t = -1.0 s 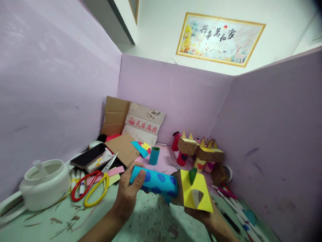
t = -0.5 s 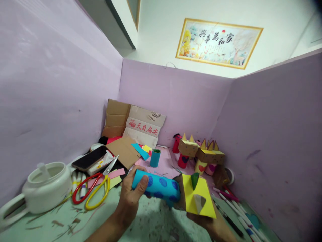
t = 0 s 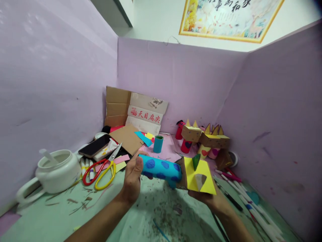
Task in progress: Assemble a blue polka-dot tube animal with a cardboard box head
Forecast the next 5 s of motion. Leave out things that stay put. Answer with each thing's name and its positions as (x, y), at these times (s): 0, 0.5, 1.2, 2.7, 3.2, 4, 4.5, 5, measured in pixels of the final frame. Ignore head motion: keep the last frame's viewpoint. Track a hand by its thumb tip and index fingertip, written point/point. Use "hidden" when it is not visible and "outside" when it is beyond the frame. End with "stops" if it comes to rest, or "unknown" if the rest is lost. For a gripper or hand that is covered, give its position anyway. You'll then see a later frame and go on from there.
left hand: (140, 155)/(151, 157) (139, 153)/(149, 154) (142, 153)/(148, 154) (143, 155)/(152, 154) (141, 155)/(151, 156) (143, 152)/(150, 156) (140, 152)/(146, 156) (136, 152)/(140, 145)
right hand: (187, 187)/(193, 174) (185, 188)/(189, 166) (186, 189)/(190, 162) (188, 194)/(194, 185) (187, 192)/(191, 177) (185, 193)/(191, 165) (186, 193)/(189, 170) (192, 187)/(186, 165)

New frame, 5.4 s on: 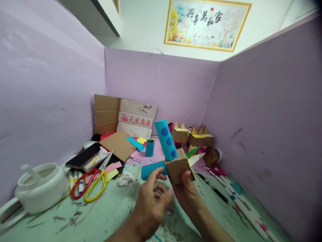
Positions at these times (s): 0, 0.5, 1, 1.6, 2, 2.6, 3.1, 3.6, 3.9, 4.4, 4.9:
blue polka-dot tube animal with cardboard box head: (171, 155) (155, 155) (174, 178) (174, 174) (171, 178) (169, 179) (168, 172) (161, 151) (158, 150) (154, 155) (155, 155)
left hand: (170, 187)/(163, 169) (161, 178)/(147, 152) (175, 200)/(172, 177) (171, 199)/(164, 170) (169, 200)/(166, 173) (169, 201)/(165, 173) (163, 190)/(157, 162) (141, 141)/(145, 137) (133, 135)/(143, 134) (133, 140)/(141, 139) (132, 142)/(142, 141)
right hand: (188, 170)/(173, 160) (161, 192)/(168, 171) (205, 166)/(195, 150) (181, 146)/(176, 141) (169, 159)/(168, 151) (169, 161)/(165, 156) (173, 152)/(172, 148) (181, 139)/(178, 144) (177, 141)/(174, 147) (171, 145)/(169, 150) (172, 146)/(169, 150)

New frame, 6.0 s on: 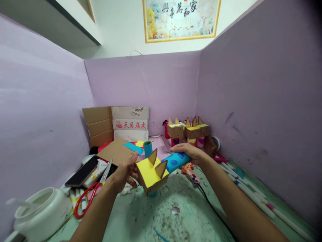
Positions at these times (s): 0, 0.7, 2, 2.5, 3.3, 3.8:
blue polka-dot tube animal with cardboard box head: (165, 167) (156, 153) (144, 154) stops
left hand: (140, 153)/(147, 171) (141, 158)/(138, 142) (131, 159)/(134, 150) (132, 160)/(134, 151) (132, 161)/(135, 150) (133, 161)/(135, 153)
right hand: (171, 150)/(172, 151) (173, 143)/(170, 144) (159, 158)/(160, 146) stops

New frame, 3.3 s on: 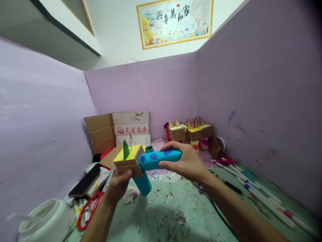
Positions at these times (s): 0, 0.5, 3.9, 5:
blue polka-dot tube animal with cardboard box head: (144, 161) (145, 162) (138, 175) (159, 176)
left hand: (131, 169)/(135, 157) (132, 168)/(135, 160) (124, 155)/(133, 155) (132, 175)/(138, 180)
right hand: (161, 165)/(161, 152) (160, 165)/(161, 153) (153, 181)/(150, 159) (177, 183)/(172, 169)

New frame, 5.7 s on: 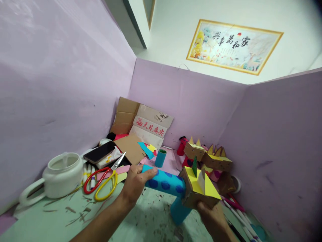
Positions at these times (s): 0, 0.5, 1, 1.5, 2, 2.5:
blue polka-dot tube animal with cardboard box head: (180, 188) (181, 188) (181, 189) (181, 190) (181, 190) (191, 182)
left hand: (158, 168)/(154, 181) (162, 172)/(158, 182) (162, 173)/(159, 179) (162, 173)/(160, 178) (163, 174)/(159, 177) (147, 158)/(148, 159)

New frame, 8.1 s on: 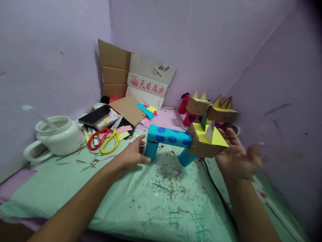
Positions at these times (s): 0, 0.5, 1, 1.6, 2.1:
blue polka-dot tube animal with cardboard box head: (186, 141) (186, 141) (186, 141) (187, 139) (194, 133)
left hand: (151, 159)/(151, 138) (151, 159)/(151, 145) (154, 159)/(153, 144) (156, 157)/(154, 140) (155, 158)/(155, 140)
right hand: (260, 141)/(230, 130) (245, 137)/(233, 135) (226, 142)/(233, 137) (216, 153)/(213, 127) (205, 139)/(205, 132)

